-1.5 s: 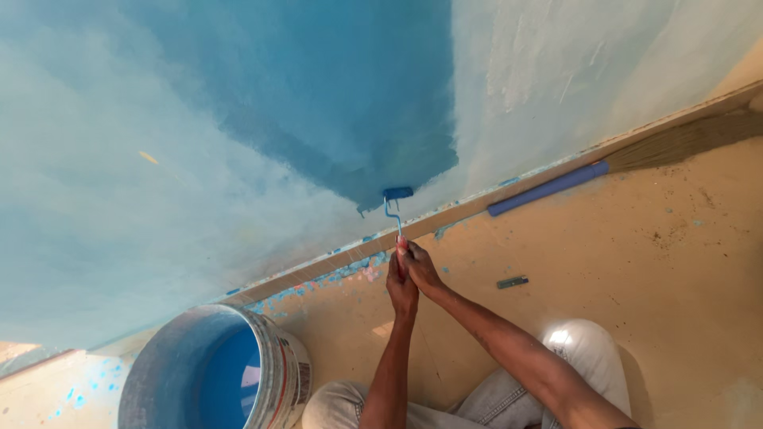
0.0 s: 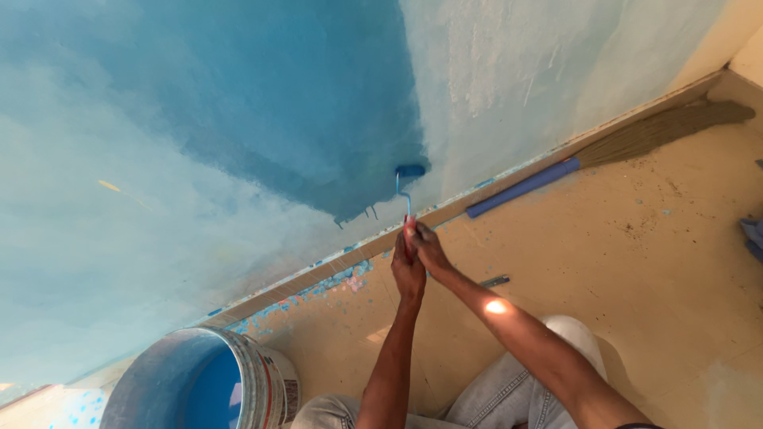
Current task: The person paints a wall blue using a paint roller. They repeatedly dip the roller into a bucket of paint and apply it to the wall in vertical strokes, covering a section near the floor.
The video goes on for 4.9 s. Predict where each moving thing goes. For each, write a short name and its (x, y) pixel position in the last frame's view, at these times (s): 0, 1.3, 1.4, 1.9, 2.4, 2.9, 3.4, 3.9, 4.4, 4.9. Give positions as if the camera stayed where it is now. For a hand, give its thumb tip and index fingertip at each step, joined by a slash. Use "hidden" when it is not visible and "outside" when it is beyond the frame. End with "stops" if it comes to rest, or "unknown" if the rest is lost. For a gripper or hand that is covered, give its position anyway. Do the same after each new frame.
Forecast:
small blue paint roller with red handle: (408, 195) (423, 192) (426, 190) (417, 205) (399, 229) (419, 214) (397, 205) (400, 220) (410, 227) (402, 230)
left hand: (414, 244)/(404, 223) (426, 239)/(406, 223) (428, 237)/(408, 221) (422, 251)/(402, 235) (408, 266)/(399, 251) (447, 243)/(438, 229) (419, 240)/(424, 225) (415, 252)/(422, 236) (424, 255)/(431, 243) (417, 257)/(420, 244)
right hand: (404, 221)/(399, 215) (416, 214)/(405, 213) (419, 215)/(407, 212) (412, 227)/(401, 225) (396, 249)/(391, 249) (429, 240)/(430, 225) (417, 238)/(417, 220) (416, 250)/(416, 233) (424, 255)/(427, 243) (416, 258)/(417, 245)

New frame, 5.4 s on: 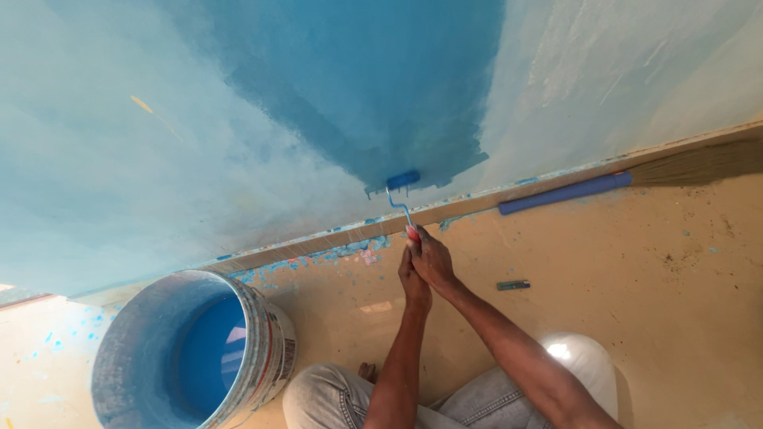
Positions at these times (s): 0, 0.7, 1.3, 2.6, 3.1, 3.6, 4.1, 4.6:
small blue paint roller with red handle: (404, 206) (406, 220) (401, 219) (382, 225) (398, 220) (426, 206) (424, 205) (410, 212)
left hand: (414, 243)/(418, 230) (417, 255)/(411, 241) (409, 259)/(400, 243) (382, 267)/(365, 251) (396, 261)/(379, 246) (421, 253)/(404, 234) (420, 254)/(405, 234) (413, 261)/(398, 242)
right hand: (407, 239)/(412, 221) (405, 245)/(410, 233) (397, 243)/(394, 241) (375, 242)/(364, 247) (390, 241)/(381, 241) (417, 230)/(407, 230) (416, 230)/(407, 230) (405, 236)/(399, 242)

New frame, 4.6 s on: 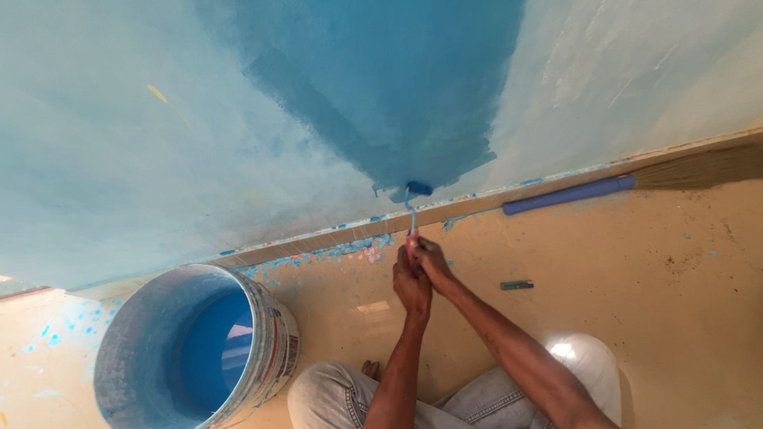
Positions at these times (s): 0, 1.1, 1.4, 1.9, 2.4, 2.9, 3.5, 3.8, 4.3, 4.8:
small blue paint roller with red handle: (414, 211) (419, 223) (426, 202) (424, 204) (424, 217) (433, 218) (426, 198) (419, 196) (426, 207) (431, 210)
left hand: (415, 260)/(401, 240) (432, 252)/(428, 243) (440, 243)/(435, 231) (438, 245)/(433, 233) (439, 253)/(434, 242) (450, 252)/(445, 243) (444, 240)/(432, 224) (441, 237)/(439, 224) (446, 241)/(446, 227) (441, 242)/(456, 232)
right hand: (408, 235)/(401, 241) (418, 245)/(420, 254) (426, 233)/(429, 224) (425, 233)/(428, 226) (426, 243)/(430, 239) (435, 243)/(440, 236) (428, 229)/(432, 214) (430, 231)/(434, 217) (440, 240)/(443, 225) (443, 241)/(447, 228)

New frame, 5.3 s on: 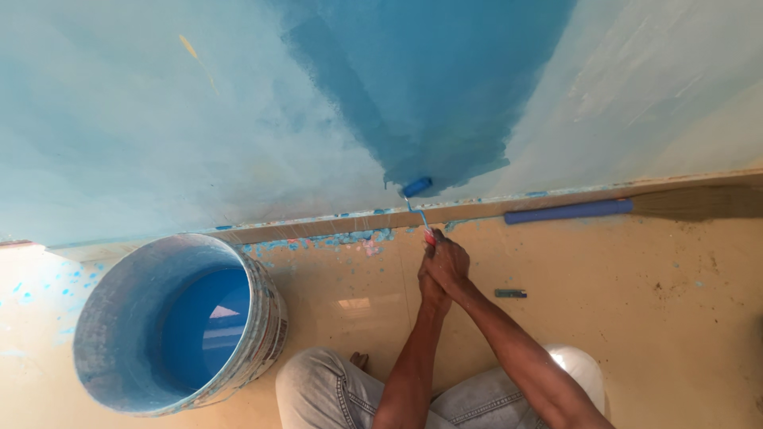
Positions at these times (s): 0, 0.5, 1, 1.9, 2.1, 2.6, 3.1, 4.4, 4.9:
small blue paint roller with red handle: (421, 211) (412, 213) (390, 203) (402, 215) (367, 184) (367, 179) (378, 184) (331, 119) (343, 136)
left hand: (424, 243)/(440, 233) (417, 245)/(431, 235) (398, 239)/(416, 231) (406, 251)/(418, 240) (385, 234)/(391, 222) (379, 230)/(390, 218) (384, 232)/(394, 219) (358, 189)/(362, 170) (360, 197)/(366, 178)
right hand: (426, 244)/(432, 229) (420, 246)/(425, 230) (401, 240)/(406, 222) (408, 248)/(412, 234) (382, 226)/(387, 205) (375, 220)/(381, 203) (382, 221)/(387, 208) (343, 170)/(352, 154) (349, 180)/(357, 160)

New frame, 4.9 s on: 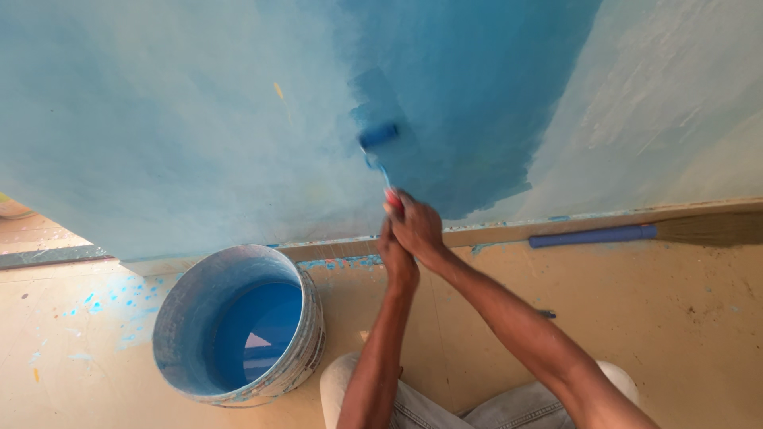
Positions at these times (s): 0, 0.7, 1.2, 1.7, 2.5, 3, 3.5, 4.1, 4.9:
small blue paint roller with red handle: (380, 166) (368, 149) (421, 202) (414, 172) (441, 201) (431, 165) (446, 129) (478, 135) (450, 168)
left hand: (394, 219)/(400, 203) (380, 209)/(384, 193) (433, 244)/(436, 233) (428, 223)/(434, 209) (454, 244)/(452, 233) (446, 218)/(445, 204) (458, 196)/(452, 178) (451, 195)/(454, 175) (449, 229)/(439, 209)
right hand: (385, 203)/(392, 187) (373, 193)/(378, 177) (425, 232)/(429, 217) (425, 211)/(429, 197) (441, 231)/(447, 219) (436, 203)/(441, 192) (448, 178)/(451, 167) (458, 172)/(448, 176) (444, 206)/(439, 206)

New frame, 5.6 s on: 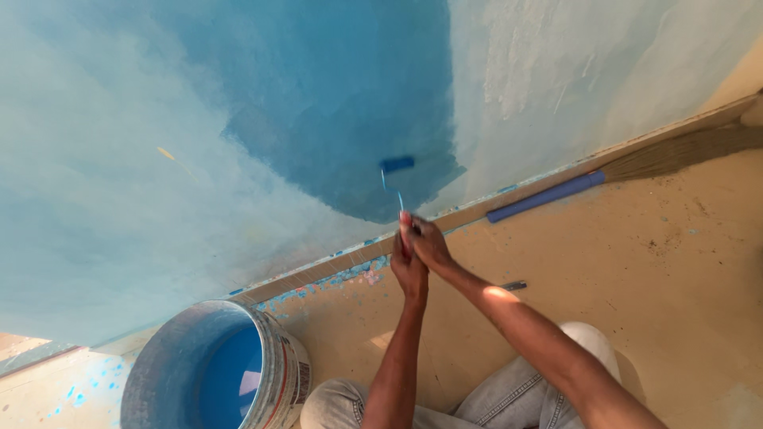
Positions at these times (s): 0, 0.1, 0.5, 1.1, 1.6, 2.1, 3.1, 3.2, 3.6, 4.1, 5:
small blue paint roller with red handle: (397, 189) (398, 209) (384, 138) (343, 114) (376, 133) (373, 160) (365, 104) (382, 125) (359, 66) (344, 145) (324, 104)
left hand: (417, 238)/(411, 227) (420, 247)/(412, 237) (435, 188)/(427, 175) (401, 169)/(392, 153) (387, 195)/(379, 179) (390, 209)/(377, 191) (420, 161)/(410, 145) (426, 178)/(418, 163) (387, 151)/(376, 132) (356, 207)/(344, 187) (370, 176)/(360, 157)
right hand: (401, 221)/(402, 216) (402, 237)/(406, 230) (414, 179)/(411, 160) (375, 156)/(377, 141) (379, 174)/(376, 180) (374, 193)/(375, 196) (394, 148)/(398, 141) (399, 163)/(402, 152) (371, 122)/(370, 120) (344, 183)/(344, 184) (344, 152)/(350, 145)

